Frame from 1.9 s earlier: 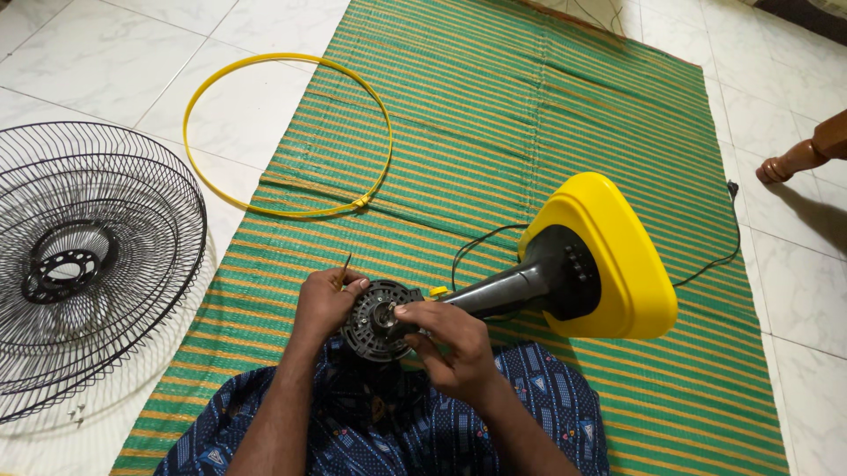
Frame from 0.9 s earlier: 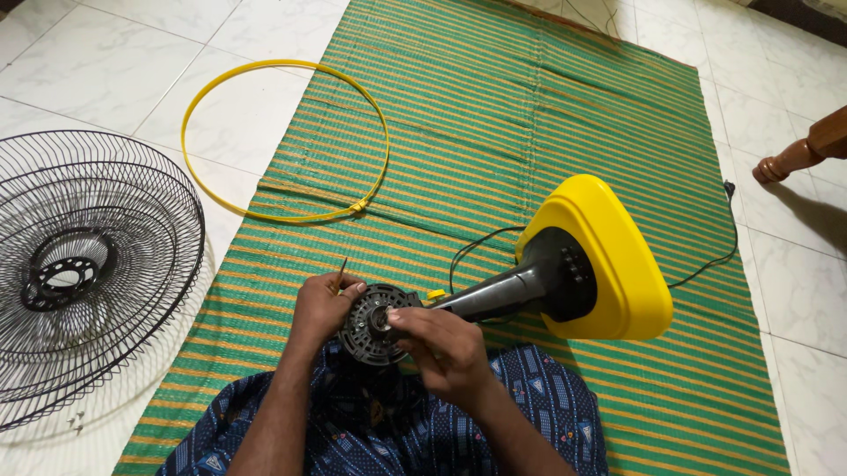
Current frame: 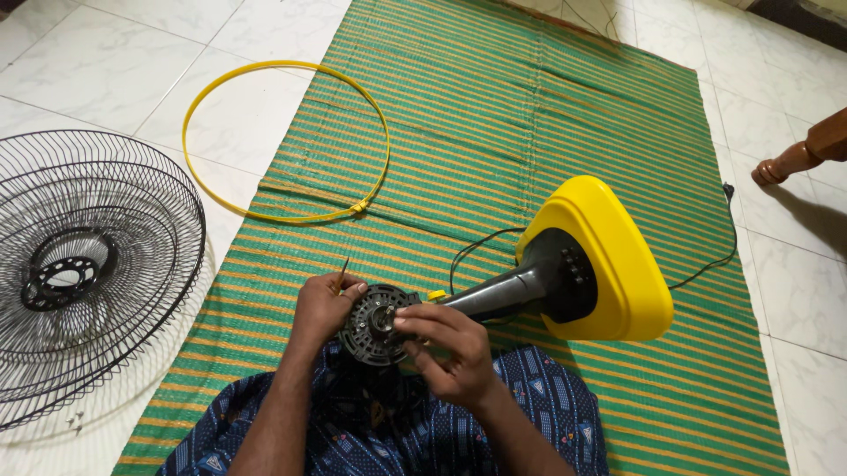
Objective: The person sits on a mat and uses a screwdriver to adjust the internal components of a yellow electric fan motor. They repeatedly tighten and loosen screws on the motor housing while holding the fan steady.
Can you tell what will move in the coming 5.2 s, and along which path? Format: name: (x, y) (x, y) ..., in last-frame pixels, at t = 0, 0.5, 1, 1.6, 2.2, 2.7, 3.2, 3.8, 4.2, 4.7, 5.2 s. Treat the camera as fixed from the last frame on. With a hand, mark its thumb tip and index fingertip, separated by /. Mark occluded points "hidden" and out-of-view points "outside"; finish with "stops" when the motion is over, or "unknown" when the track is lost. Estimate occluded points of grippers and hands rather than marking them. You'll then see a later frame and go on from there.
black-handled screwdriver: (400, 336) (401, 336) (400, 338) (401, 339) (402, 339) (403, 335) (403, 341) (407, 322) (399, 320) (444, 290) (427, 289)
right hand: (409, 349)/(401, 325) (405, 347)/(400, 327) (394, 356)/(395, 330) (406, 344)/(399, 324) (399, 349)/(402, 325) (406, 343)/(407, 320) (406, 352)/(400, 333) (418, 331)/(415, 305) (405, 328)/(402, 300) (454, 290)/(472, 264) (425, 294)/(442, 267)

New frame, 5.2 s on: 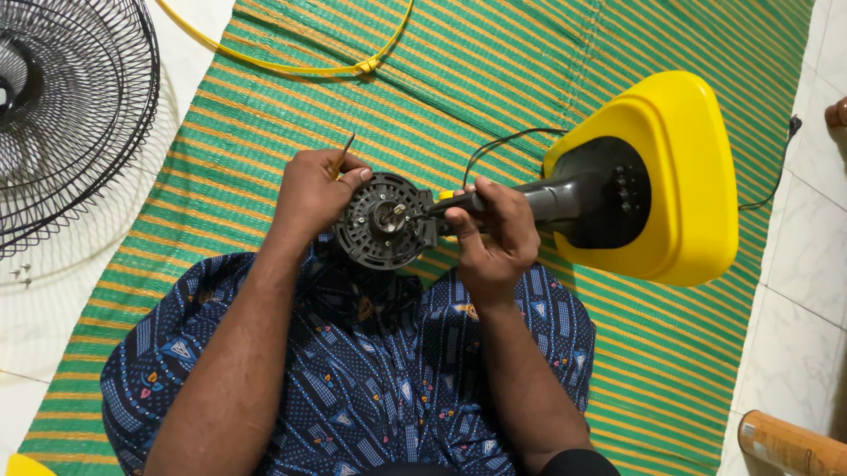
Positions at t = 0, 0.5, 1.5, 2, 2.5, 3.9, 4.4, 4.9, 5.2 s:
right hand: (449, 211)/(477, 182) (429, 220)/(462, 189) (435, 222)/(448, 199) (436, 224)/(456, 188) (440, 224)/(446, 192) (432, 230)/(446, 188) (440, 221)/(452, 182) (439, 211)/(447, 172) (443, 206)/(458, 178)

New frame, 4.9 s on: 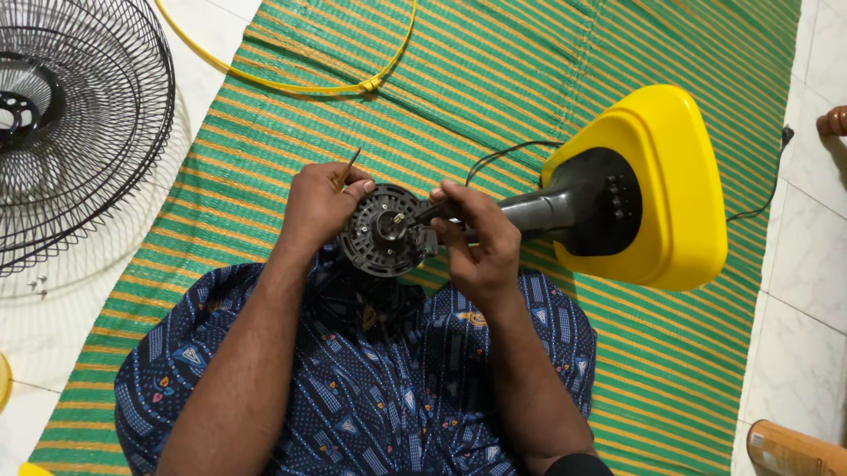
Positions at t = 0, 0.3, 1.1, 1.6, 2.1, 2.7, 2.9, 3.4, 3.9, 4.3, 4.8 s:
yellow and black fan body with motor: (551, 210) (551, 208) (572, 197) (540, 194) (538, 194) (550, 197) (557, 193) (560, 189) (554, 205) (548, 204) (552, 197)
black-handled screwdriver: (437, 212) (442, 210) (528, 187) (444, 208) (438, 223) hidden hidden hidden hidden hidden (509, 265)
small amber-handled screwdriver: (345, 172) (345, 169) (325, 174) (331, 226) (337, 219) (335, 221) (340, 217) (339, 225) (290, 229) hidden hidden
left hand: (373, 184)/(368, 181) (371, 184)/(369, 180) (368, 184)/(362, 175) (376, 250)/(344, 171) (385, 253)/(336, 171) (384, 251)/(352, 175) (387, 253)/(356, 176) (390, 254)/(356, 173) (324, 225)/(321, 226) (332, 218)/(336, 237) (332, 215)/(350, 234)
right hand: (436, 220)/(444, 183) (440, 216)/(454, 188) (517, 184)/(512, 160) (428, 216)/(431, 182) (410, 237)/(428, 179) (406, 255)/(435, 167) (414, 255)/(432, 170) (428, 257)/(440, 172) (435, 254)/(449, 180) (436, 242)/(436, 198) (540, 224)/(526, 240)

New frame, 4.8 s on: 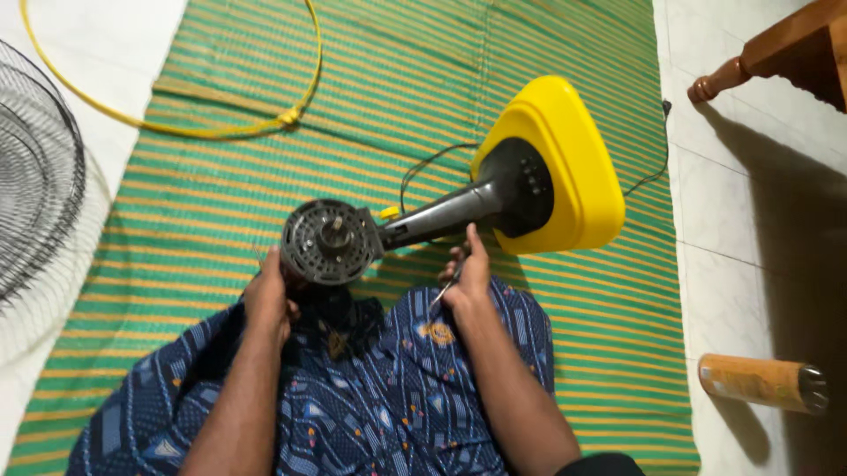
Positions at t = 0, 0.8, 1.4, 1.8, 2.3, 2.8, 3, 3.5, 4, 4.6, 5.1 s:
yellow and black fan body with motor: (483, 201) (493, 212) (496, 188) (465, 188) stops
black-handled screwdriver: (455, 270) (446, 267) (389, 183) (353, 195) (341, 201) (337, 210) stops
small amber-handled screwdriver: hidden (263, 262) (273, 231) (282, 222) stops
left hand: (274, 248)/(296, 264) (286, 253)/(283, 276) (304, 224)/(303, 211) (308, 220)/(306, 207) stops
right hand: (477, 227)/(467, 244) (461, 239)/(469, 223) (375, 187)/(401, 141) (349, 206)/(366, 154) (340, 210)/(341, 163) (331, 226)/(334, 182) (332, 224)/(333, 184) (336, 225)/(335, 195) (352, 216)/(342, 187) (331, 218)/(331, 186) (338, 213)/(330, 177)

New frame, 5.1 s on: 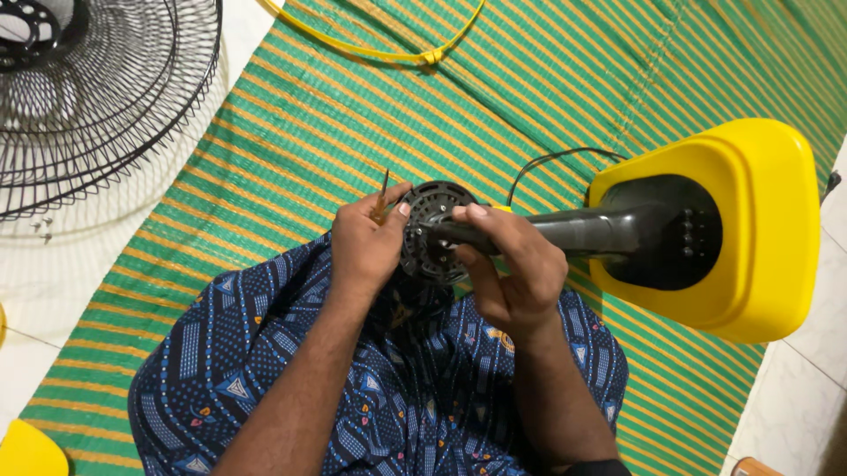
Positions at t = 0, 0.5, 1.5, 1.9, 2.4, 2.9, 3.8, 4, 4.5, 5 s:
right hand: (459, 238)/(474, 204) (456, 235)/(470, 203) (433, 243)/(467, 203) (446, 245)/(465, 206) (439, 233)/(478, 199) (448, 238)/(472, 201) (451, 234)/(462, 206) (452, 240)/(473, 208) (440, 234)/(465, 198) (446, 249)/(466, 207)

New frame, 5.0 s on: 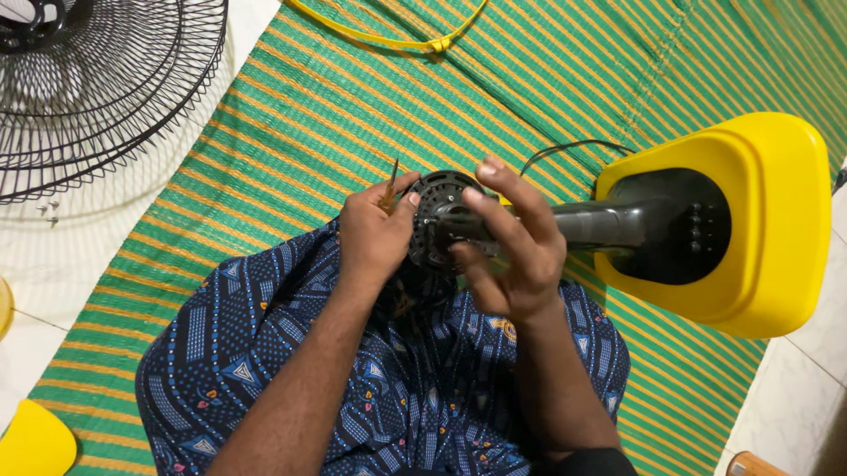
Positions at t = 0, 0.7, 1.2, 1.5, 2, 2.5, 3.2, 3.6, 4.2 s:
yellow and black fan body with motor: (606, 226) (608, 228) (608, 228) (609, 226) (609, 228) (617, 232) (609, 251) stops
black-handled screwdriver: (463, 225) (464, 231) (465, 223) (458, 226) (466, 219) (473, 224) (465, 249) (463, 247) (446, 257)
right hand: (454, 240)/(475, 198) (452, 237)/(472, 202) (454, 220)/(479, 186) (441, 239)/(470, 203) (440, 218)/(475, 180) (450, 227)/(479, 204) (452, 251)/(474, 231) (450, 248)/(470, 228) (439, 260)/(449, 243)

